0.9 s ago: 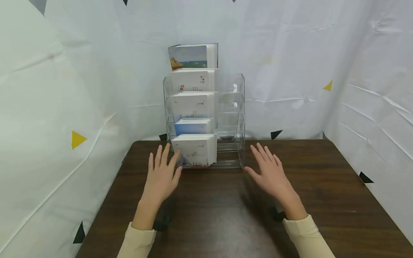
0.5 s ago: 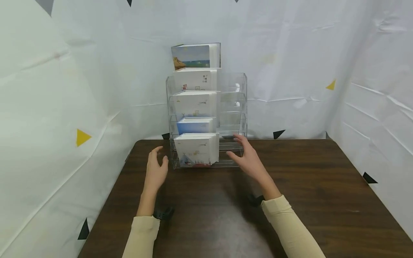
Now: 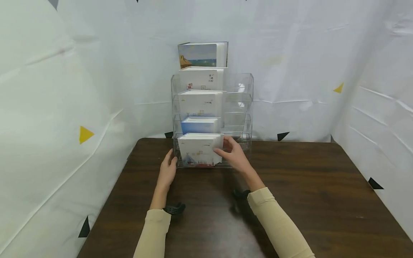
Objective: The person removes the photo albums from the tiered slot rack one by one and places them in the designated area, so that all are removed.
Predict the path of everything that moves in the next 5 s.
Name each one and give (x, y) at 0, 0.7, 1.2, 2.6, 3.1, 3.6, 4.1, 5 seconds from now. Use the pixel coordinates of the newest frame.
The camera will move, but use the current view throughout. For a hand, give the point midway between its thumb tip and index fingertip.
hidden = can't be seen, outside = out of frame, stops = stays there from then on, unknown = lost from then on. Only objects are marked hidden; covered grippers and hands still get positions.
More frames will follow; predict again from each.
white photo album with tent illustration: (200, 150) (200, 150) (200, 151) (246, 145) (280, 142) (271, 148) (271, 151) (270, 153)
right hand: (217, 143) (212, 146) (211, 147) (263, 136) (294, 134) (284, 140) (280, 144) (280, 141)

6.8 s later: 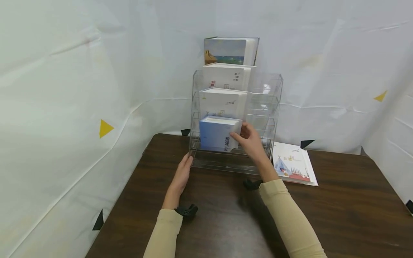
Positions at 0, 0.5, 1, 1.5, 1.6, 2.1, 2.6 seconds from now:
blue Polaroid photo album: (219, 134) (219, 134) (219, 134) (217, 131) (218, 131) (230, 124) (254, 139)
right hand: (233, 129) (230, 130) (228, 127) (227, 124) (227, 122) (241, 117) (267, 125)

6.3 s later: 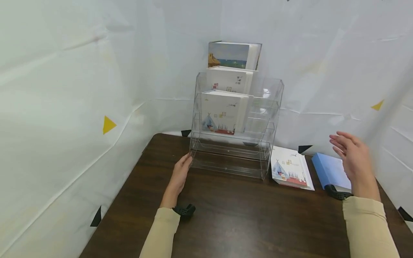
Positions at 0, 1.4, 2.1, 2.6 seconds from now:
right hand: (332, 134) (241, 111) (235, 113) (235, 110)

